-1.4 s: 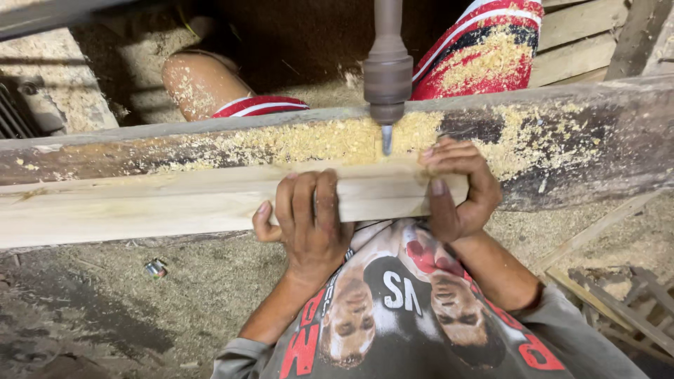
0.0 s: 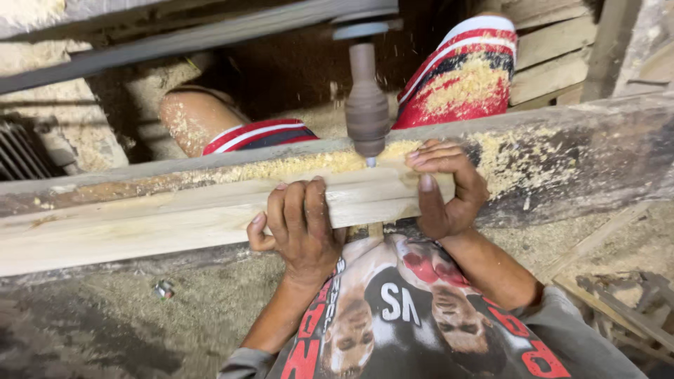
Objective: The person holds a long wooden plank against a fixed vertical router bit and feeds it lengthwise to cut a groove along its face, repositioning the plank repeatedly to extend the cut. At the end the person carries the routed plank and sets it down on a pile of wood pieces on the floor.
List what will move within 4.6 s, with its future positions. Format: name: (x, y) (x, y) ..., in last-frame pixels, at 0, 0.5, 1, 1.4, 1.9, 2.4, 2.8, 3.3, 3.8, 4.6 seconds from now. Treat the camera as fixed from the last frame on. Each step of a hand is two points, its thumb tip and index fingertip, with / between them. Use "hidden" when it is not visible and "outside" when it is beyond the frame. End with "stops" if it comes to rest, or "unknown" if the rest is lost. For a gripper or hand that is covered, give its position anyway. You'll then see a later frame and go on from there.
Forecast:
long pale wooden plank: (223, 215) (225, 227) (226, 227) (226, 227) (226, 226) (226, 225) (226, 223) (225, 220) (226, 216) (226, 230)
left hand: (333, 201)/(316, 180) (328, 218)/(317, 198) (331, 214)/(315, 196) (331, 214)/(316, 195) (329, 213)/(315, 195) (331, 213)/(316, 194) (332, 209)/(314, 193) (330, 210)/(315, 190) (342, 205)/(313, 179) (330, 222)/(309, 200)
right hand: (430, 172)/(423, 168) (423, 197)/(418, 190) (421, 193)/(417, 187) (420, 190)/(416, 185) (419, 191)/(415, 186) (418, 188)/(415, 184) (418, 188)/(416, 182) (418, 183)/(416, 177) (419, 173)/(416, 167) (417, 204)/(422, 194)

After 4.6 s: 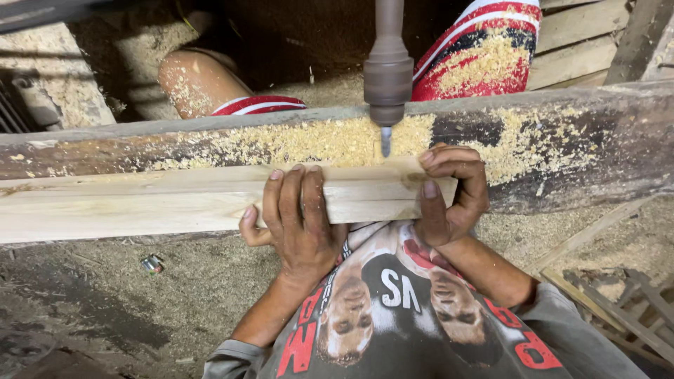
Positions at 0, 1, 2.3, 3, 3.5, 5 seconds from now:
long pale wooden plank: (223, 199) (222, 194) (228, 183) (224, 200) (223, 197) (220, 183)
left hand: (335, 198)/(314, 172) (342, 189)/(334, 168) (354, 182)/(334, 148) (342, 207)/(332, 170) (342, 201)/(327, 169) (343, 186)/(326, 156)
right hand: (431, 182)/(436, 171) (432, 167)/(429, 164) (435, 150)/(436, 146) (426, 174)/(429, 173) (432, 174)/(425, 170) (432, 157)/(425, 153)

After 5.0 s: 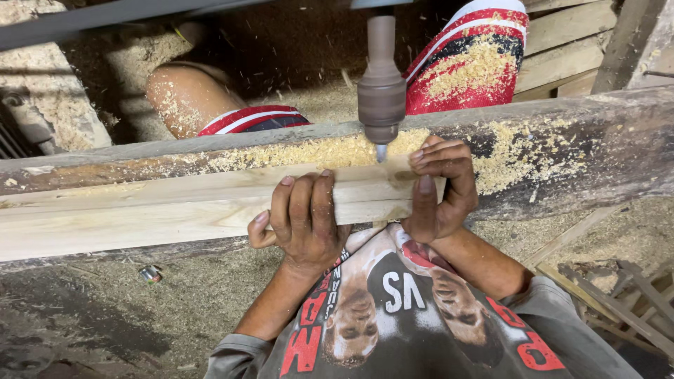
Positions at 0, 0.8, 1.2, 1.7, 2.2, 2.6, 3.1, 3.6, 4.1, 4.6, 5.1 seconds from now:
long pale wooden plank: (220, 205) (224, 204) (218, 218) (218, 219) (221, 217) (220, 212) (218, 216) (215, 217) stops
left hand: (342, 201)/(324, 173) (341, 201)/(323, 170) (331, 218)/(314, 192) (339, 219)/(319, 193) (338, 220)/(325, 187) (338, 210)/(326, 177) (340, 219)/(320, 184) (338, 217)/(311, 188) (337, 210)/(310, 184) (333, 207)/(313, 182) (326, 210)/(316, 180)
right hand: (428, 173)/(421, 169) (429, 172)/(429, 165) (429, 201)/(433, 190) (431, 197)/(433, 190) (434, 190)/(440, 185) (431, 181)/(435, 173) (423, 193)/(426, 187) (418, 192)/(414, 189) (418, 188)/(415, 185) stops

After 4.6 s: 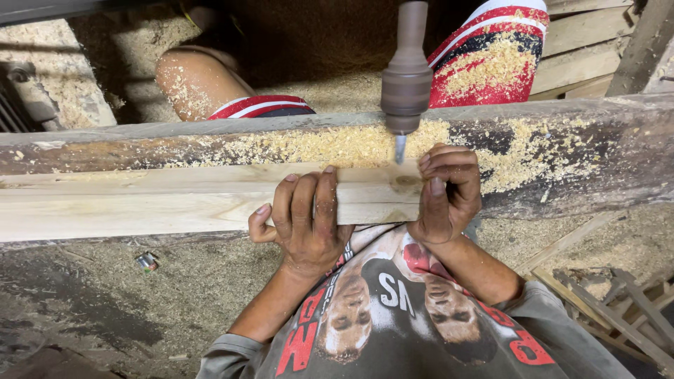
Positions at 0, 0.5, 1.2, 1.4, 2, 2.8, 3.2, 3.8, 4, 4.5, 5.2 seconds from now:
left hand: (346, 197)/(327, 171) (339, 200)/(331, 169) (345, 200)/(331, 165) (348, 196)/(332, 160) (352, 188)/(330, 152) (350, 215)/(339, 174) (352, 199)/(337, 169) (351, 197)/(339, 165) stops
right hand: (436, 178)/(431, 176) (436, 177)/(434, 174) (441, 169)/(435, 167) (443, 163)/(435, 160) (439, 162)/(436, 159) (440, 185)/(435, 181) (440, 182)/(436, 180) (441, 181)/(437, 178) (443, 180)/(439, 175) stops

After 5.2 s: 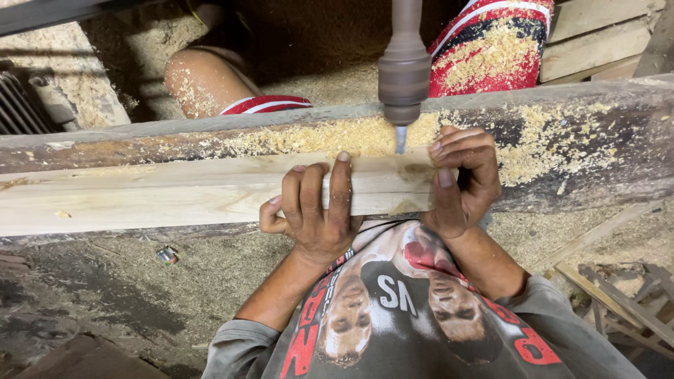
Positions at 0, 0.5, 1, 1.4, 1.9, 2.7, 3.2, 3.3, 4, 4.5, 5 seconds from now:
long pale wooden plank: (236, 191) (235, 189) (234, 189) (233, 186) (231, 181) (231, 178) (232, 188) (232, 189) (223, 187) (219, 180) (239, 180)
left hand: (350, 187)/(340, 156) (352, 185)/(340, 154) (352, 180)/(339, 152) (352, 178)/(338, 149) (346, 178)/(338, 145) (353, 173)/(338, 141) (342, 192)/(334, 153) (340, 196)/(334, 157) (347, 187)/(292, 147) (347, 195)/(289, 146) (375, 192)/(314, 147)
right hand: (447, 169)/(443, 163) (445, 168)/(444, 160) (447, 164)/(443, 157) (447, 160)/(444, 154) (448, 155)/(446, 149) (445, 151)/(447, 145) (439, 164)/(443, 158) (439, 168)/(440, 161) (407, 184)/(420, 151) (429, 162)/(427, 151) (454, 165)/(446, 155)

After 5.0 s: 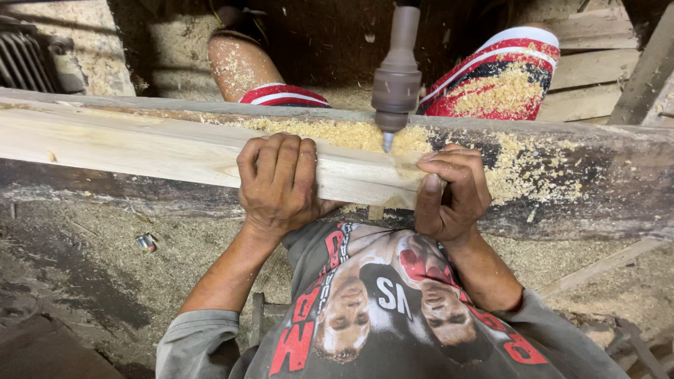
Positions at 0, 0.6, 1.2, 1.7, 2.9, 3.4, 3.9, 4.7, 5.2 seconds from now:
long pale wooden plank: (232, 157) (254, 160) (272, 162) (275, 163) (228, 162) (262, 166) (242, 163) (220, 166) (212, 166)
left hand: (357, 189)/(307, 140) (383, 199)/(340, 145) (400, 196)/(362, 148) (397, 187)/(365, 147) (334, 186)/(272, 141) (372, 185)/(324, 141) (356, 186)/(305, 139) (321, 183)/(267, 134) (319, 191)/(267, 141)
right hand: (432, 173)/(426, 164) (464, 177)/(456, 169) (491, 177)/(479, 167) (499, 172)/(485, 169) (431, 159)/(425, 157) (477, 160)/(464, 156) (467, 152)/(455, 150) (434, 156)/(425, 154) (420, 156)/(414, 153)

